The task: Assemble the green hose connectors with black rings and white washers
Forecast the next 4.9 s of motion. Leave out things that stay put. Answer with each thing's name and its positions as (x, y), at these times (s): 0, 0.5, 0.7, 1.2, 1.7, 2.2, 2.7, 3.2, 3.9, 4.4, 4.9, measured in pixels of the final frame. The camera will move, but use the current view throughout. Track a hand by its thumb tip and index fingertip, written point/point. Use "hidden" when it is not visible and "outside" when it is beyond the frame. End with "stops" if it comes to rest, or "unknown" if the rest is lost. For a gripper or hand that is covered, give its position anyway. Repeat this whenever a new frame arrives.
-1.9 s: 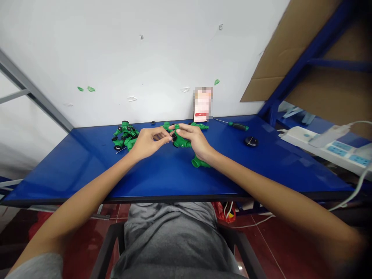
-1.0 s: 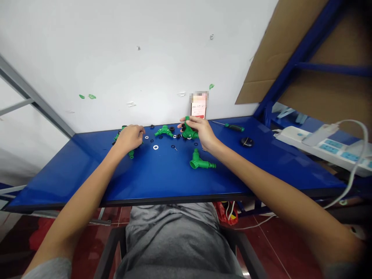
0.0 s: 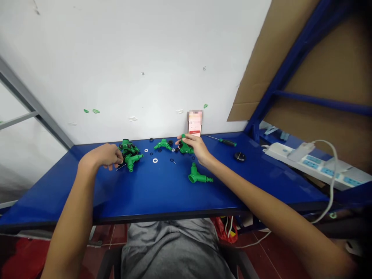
green hose connector with black ring: (185, 146) (181, 153) (180, 153) (181, 152) (178, 156) (178, 157) (177, 157) (178, 157) (180, 153) stops
small purple-handled screwdriver: (119, 167) (121, 168) (120, 164) (127, 131) (149, 149) (149, 150) (150, 154) (150, 157) (157, 152) (154, 151) (160, 152)
left hand: (120, 164)/(121, 166) (127, 167)/(122, 164) (125, 164)/(122, 162) (140, 140)/(135, 142) (164, 150)/(161, 151) (164, 150)/(161, 152) (165, 156)/(164, 156) (162, 150)/(164, 156) (159, 145)/(161, 155) (161, 152)/(156, 153) (160, 150)/(158, 157)
right hand: (182, 139)/(179, 140) (174, 146)/(171, 147) (174, 146)/(171, 147) (176, 144)/(173, 145) (174, 150)/(172, 147) (173, 151)/(171, 148) (173, 152)/(171, 149) (173, 152)/(171, 150) (175, 148)/(175, 145) (179, 142)/(176, 144) (179, 141)/(176, 144)

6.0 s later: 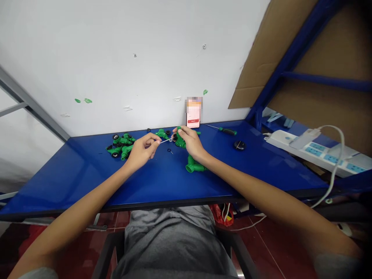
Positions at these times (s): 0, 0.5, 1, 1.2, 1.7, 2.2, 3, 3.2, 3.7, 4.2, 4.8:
green hose connector with black ring: (180, 139) (178, 140) (178, 139) (176, 141) (175, 136) (177, 133) (177, 134) (177, 140) (173, 136) stops
left hand: (160, 141)/(160, 144) (162, 148)/(161, 154) (165, 146)/(164, 154) (163, 148)/(162, 153) (166, 148)/(162, 154) (166, 144)/(169, 149) (165, 145)/(164, 152) (166, 149)/(160, 154) (160, 148)/(160, 153) (165, 148)/(161, 154) (162, 149)/(164, 154)
right hand: (176, 129)/(173, 133) (174, 132)/(170, 135) (175, 132)/(170, 135) (173, 130)/(169, 135) (172, 135)/(167, 137) (176, 130)/(169, 134) (177, 135)/(169, 137) (177, 141)/(169, 141) (172, 136)/(167, 140) (173, 142)/(166, 142) (170, 140)/(165, 142)

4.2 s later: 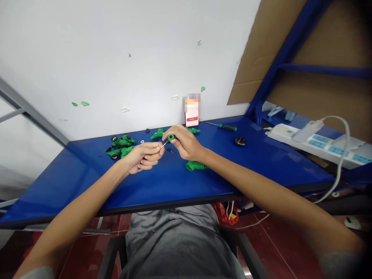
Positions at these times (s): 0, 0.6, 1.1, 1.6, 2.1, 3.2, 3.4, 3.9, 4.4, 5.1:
green hose connector with black ring: (172, 138) (171, 137) (173, 136) (171, 138) (170, 136) (176, 135) (176, 137) (181, 129) (188, 126) (188, 127)
small purple-handled screwdriver: (161, 146) (161, 147) (157, 145) (156, 145) (157, 145) (153, 143) (150, 145) hidden hidden hidden
left hand: (164, 148)/(160, 154) (161, 149)/(163, 154) (162, 145)/(165, 150) (161, 145)/(162, 153) (156, 149)/(162, 140) (152, 146)/(153, 149) (148, 148)/(148, 149) (156, 149)/(158, 150) (159, 141)/(160, 144) (172, 142)/(174, 141)
right hand: (171, 141)/(164, 141) (168, 139)/(163, 141) (171, 136)/(165, 138) (169, 137)/(164, 139) (167, 133)/(164, 136) (176, 122)/(172, 127) (174, 124)/(171, 128) (182, 114)/(179, 120) (189, 109)/(186, 117) (188, 112)/(185, 118)

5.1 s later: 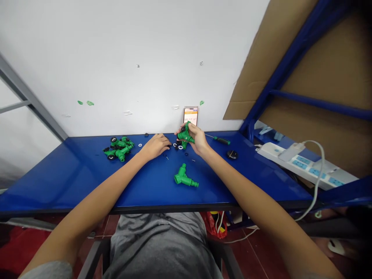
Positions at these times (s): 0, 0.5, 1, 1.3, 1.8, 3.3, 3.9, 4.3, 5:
green hose connector with black ring: (185, 136) (180, 137) (180, 137) (178, 141) (179, 141) (179, 143) stops
left hand: (169, 148)/(171, 147) (169, 144)/(170, 145) (171, 145)/(170, 143) (171, 145)/(172, 142) (175, 146)/(174, 143) (176, 148)/(174, 147) (176, 147)/(174, 146) (178, 148)/(171, 148) (174, 149)/(175, 147)
right hand: (186, 122)/(183, 127) (181, 125)/(176, 128) (181, 125)/(175, 125) (178, 128)/(172, 129) (176, 127)/(169, 130) (175, 130)/(174, 137) (171, 134)/(174, 136) (173, 134)/(176, 135) (174, 132)/(174, 136)

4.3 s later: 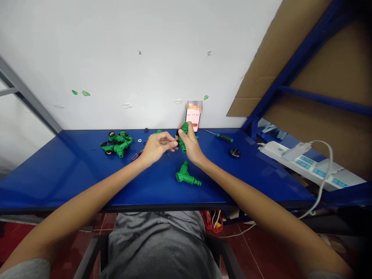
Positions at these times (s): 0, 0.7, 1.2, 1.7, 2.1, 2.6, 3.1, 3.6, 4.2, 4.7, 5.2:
green hose connector with black ring: (183, 137) (183, 140) (182, 143) (180, 143) (180, 139) (179, 135) (184, 130) (184, 129) (182, 132) (183, 134) (180, 138)
left hand: (182, 145)/(174, 144) (178, 145)/(178, 144) (174, 148)/(177, 147) (171, 145)/(176, 144) (170, 141)/(176, 140) (165, 133)/(175, 128) (167, 154)/(170, 156) (167, 154)/(167, 157) (162, 151)/(164, 152) (176, 140)/(177, 138) (174, 143)/(173, 145)
right hand: (176, 129)/(179, 130) (178, 127)/(177, 132) (175, 130)/(174, 135) (172, 134)/(175, 138) (173, 130)/(169, 128) (175, 127)/(174, 130) (182, 133)/(183, 124) (182, 136)/(181, 121) (182, 132)/(179, 125) (180, 129)/(179, 127) (175, 132)/(173, 132)

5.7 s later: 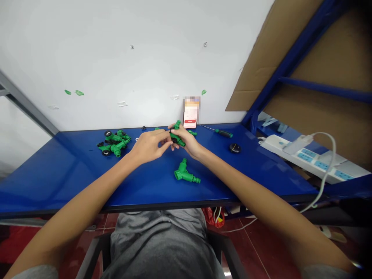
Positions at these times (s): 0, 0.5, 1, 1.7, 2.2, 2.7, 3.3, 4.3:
left hand: (170, 142)/(169, 145) (170, 143)/(168, 147) (171, 143)/(169, 147) (169, 143)/(168, 146) (168, 143)/(169, 146) (168, 142)/(171, 142) (173, 139)/(171, 141) (173, 139)/(167, 136)

